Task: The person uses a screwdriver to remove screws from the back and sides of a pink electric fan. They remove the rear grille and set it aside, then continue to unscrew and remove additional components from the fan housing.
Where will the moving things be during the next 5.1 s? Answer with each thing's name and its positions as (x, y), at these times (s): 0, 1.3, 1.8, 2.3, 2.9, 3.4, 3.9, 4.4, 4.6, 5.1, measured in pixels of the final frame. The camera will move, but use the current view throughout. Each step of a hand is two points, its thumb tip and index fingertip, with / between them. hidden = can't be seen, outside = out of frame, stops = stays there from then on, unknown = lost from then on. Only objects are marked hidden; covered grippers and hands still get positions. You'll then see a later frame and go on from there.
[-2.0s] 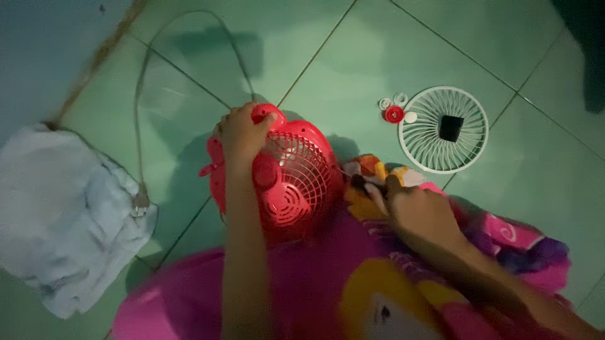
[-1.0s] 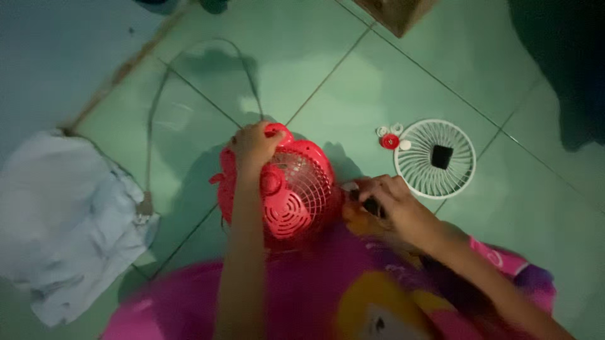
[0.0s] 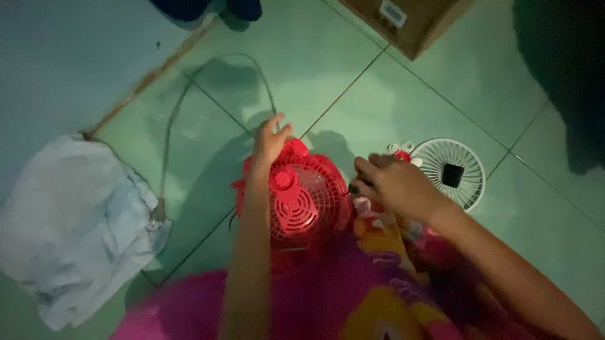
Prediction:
black and orange screwdriver: (363, 183) (353, 177) (352, 182) (351, 182) (350, 184) (354, 176) (349, 178) (345, 179) stops
left hand: (294, 123)/(284, 113) (327, 194)/(308, 161) (327, 193)/(308, 163) (328, 193)/(310, 161) (330, 194)/(313, 162) (329, 192)/(309, 159) (326, 191)/(298, 158) (325, 193)/(302, 159) (324, 192)/(304, 167) (327, 191)/(302, 155)
right hand: (358, 189)/(359, 167) (349, 186)/(346, 170) (342, 194)/(346, 165) (356, 199)/(341, 173) (345, 197)/(339, 164) (367, 202)/(346, 184) (347, 192)/(357, 172) (339, 182)/(372, 177) (352, 189)/(338, 170) (359, 189)/(351, 168)

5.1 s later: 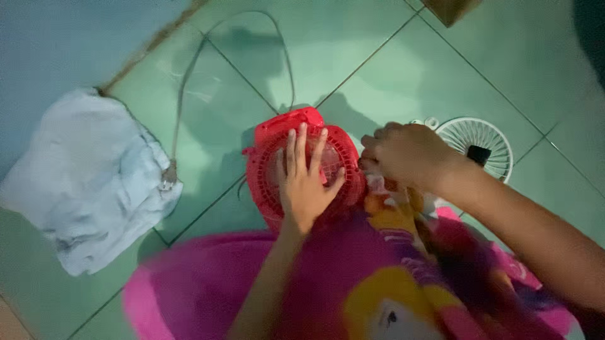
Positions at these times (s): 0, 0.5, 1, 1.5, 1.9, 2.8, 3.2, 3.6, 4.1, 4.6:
pink electric fan: (305, 170) (306, 170) (306, 175) (308, 177) (307, 172) (305, 98) (303, 114) (302, 112) (308, 113) (301, 114)
black and orange screwdriver: (365, 159) (343, 184) (380, 165) (460, 128) (453, 154) (458, 162) (432, 172) (406, 158) (408, 164) (408, 164)
left hand: (346, 168)/(323, 129) (347, 167)/(320, 133) (317, 136)/(309, 128) (317, 127)/(294, 122) (319, 121)/(300, 113) (312, 159)/(302, 139) (311, 181)/(314, 148) (304, 183)/(308, 148) (329, 183)/(312, 142) (346, 206)/(340, 197)
right hand: (381, 168)/(373, 145) (364, 175)/(372, 147) (350, 177)/(362, 149) (423, 170)/(444, 176) (438, 174)/(443, 183) (446, 179)/(452, 176) (416, 183)/(426, 169) (387, 181)/(401, 153) (354, 156)/(350, 141) (359, 165)/(351, 142)

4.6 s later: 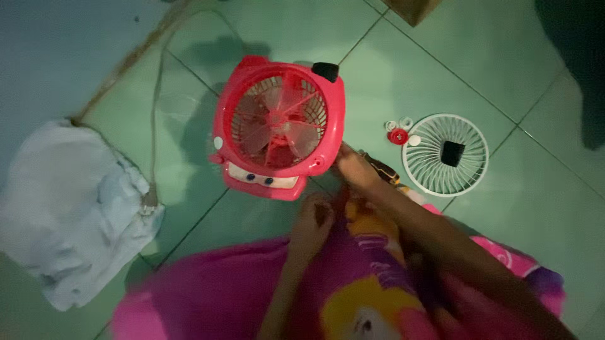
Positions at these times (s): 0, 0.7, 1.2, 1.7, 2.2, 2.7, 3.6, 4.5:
black and orange screwdriver: (377, 166) (377, 166) (377, 166) (377, 166) (364, 165) (388, 175) (381, 206) (383, 208)
small metal screw: hidden (366, 178) (361, 193) (363, 185) hidden hidden (334, 185) (336, 189)
left hand: (332, 213)/(325, 205) (362, 185)/(357, 175) (356, 198)/(355, 192) (358, 189)/(354, 185) (325, 186)/(323, 180) (329, 194)/(329, 181) (329, 188)/(332, 184) (331, 189)/(334, 188)
right hand: (344, 170)/(335, 149) (369, 175)/(365, 180) (373, 185)/(368, 195) (383, 182)/(378, 188) (364, 174)/(380, 154) (394, 175)/(392, 172) (381, 221)/(382, 196) (382, 226)/(382, 199)

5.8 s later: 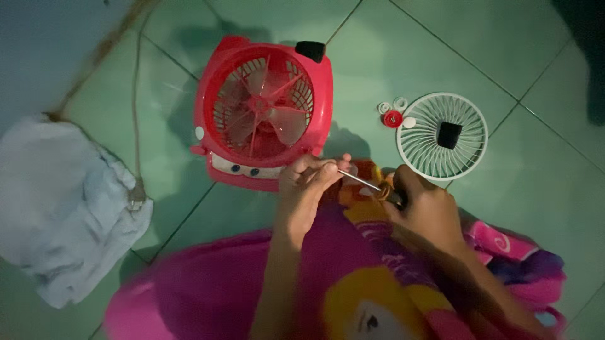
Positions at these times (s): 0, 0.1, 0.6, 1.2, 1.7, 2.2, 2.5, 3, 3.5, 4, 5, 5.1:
black and orange screwdriver: (386, 192) (394, 185) (435, 176) (416, 173) (403, 138) stops
small metal screw: (337, 170) (339, 166) (380, 152) (381, 137) (392, 168) (385, 163) (385, 163) (383, 164) (404, 160) (416, 144) (405, 125) (405, 125)
left hand: (330, 165)/(331, 165) (332, 162)/(334, 161) (373, 157)/(373, 152) (378, 141)/(379, 133) (385, 170)/(394, 159) (382, 165)/(381, 156) (381, 165)/(379, 156) (379, 167)/(376, 156) (378, 157)/(377, 150) (385, 162)/(385, 149) (391, 151)/(396, 145) (391, 149)/(398, 143)
right hand: (385, 201)/(395, 184) (388, 194)/(402, 179) (414, 193)/(424, 186) (396, 203)/(406, 176) (397, 173)/(391, 174) (393, 172)/(391, 168) (391, 170)/(388, 169) (390, 169)/(386, 168) (415, 160)/(411, 159) (420, 146)/(421, 143) (412, 131)/(413, 119) (413, 133)/(414, 120)

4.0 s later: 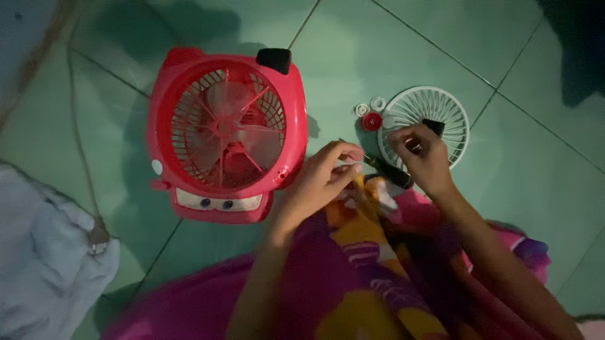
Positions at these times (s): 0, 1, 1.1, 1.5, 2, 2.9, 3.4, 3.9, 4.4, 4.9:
pink electric fan: (227, 132) (227, 132) (227, 132) (227, 132) (227, 132) (227, 132) (227, 132) (227, 132) (225, 125) (228, 120)
black and orange screwdriver: (383, 167) (383, 167) (383, 167) (383, 167) (383, 167) (383, 167) (385, 171) (365, 190) (339, 206) (353, 181)
small metal screw: (390, 140) (379, 120) (379, 119) (378, 119) (375, 120) (371, 120) (371, 120) (371, 120) (371, 120) hidden
left hand: (359, 168)/(358, 153) (364, 156)/(369, 147) (364, 153)/(370, 145) (352, 157)/(361, 152) (351, 165)/(358, 161) (354, 163)/(367, 164) (360, 203)/(357, 189) (206, 197)/(201, 188) (178, 170)/(174, 162) (167, 136)/(158, 137)
right hand: (395, 142)/(396, 138) (386, 125)/(386, 113) (387, 127)/(387, 114) (383, 125)/(386, 115) (380, 128)/(385, 115) (394, 160)/(395, 149) (382, 176)/(391, 155) (375, 172)/(384, 157) (375, 170)/(371, 163) (387, 149)/(384, 144)

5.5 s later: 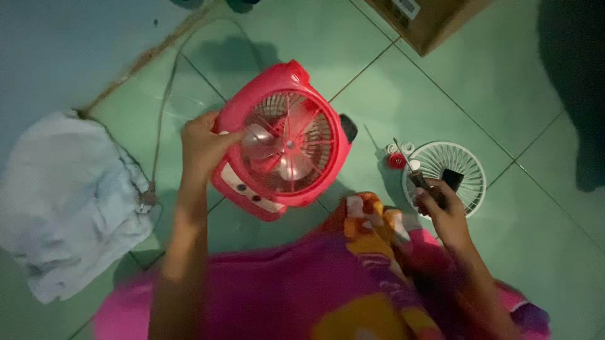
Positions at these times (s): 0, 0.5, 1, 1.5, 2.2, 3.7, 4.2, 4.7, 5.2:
pink electric fan: (282, 142) (260, 106) (303, 148) (304, 154) stops
black and orange screwdriver: (423, 185) (417, 188) (412, 193) (387, 182) (412, 183) (363, 167) (356, 167) (344, 172) (361, 169)
left hand: (244, 132)/(236, 117) (265, 123)/(240, 93) (334, 196)/(346, 172) (334, 208)/(346, 196) (317, 169)/(328, 154) (351, 156)/(346, 129) (349, 167)/(341, 130) (347, 152)/(347, 129) (345, 164)/(343, 131)
right hand: (423, 195)/(421, 185) (411, 195)/(413, 185) (416, 196)/(410, 189) (391, 178)/(383, 174) (411, 185)/(421, 173) (368, 183)/(368, 167) (359, 183)/(377, 160) (373, 195)/(363, 186) (376, 181)/(392, 171)

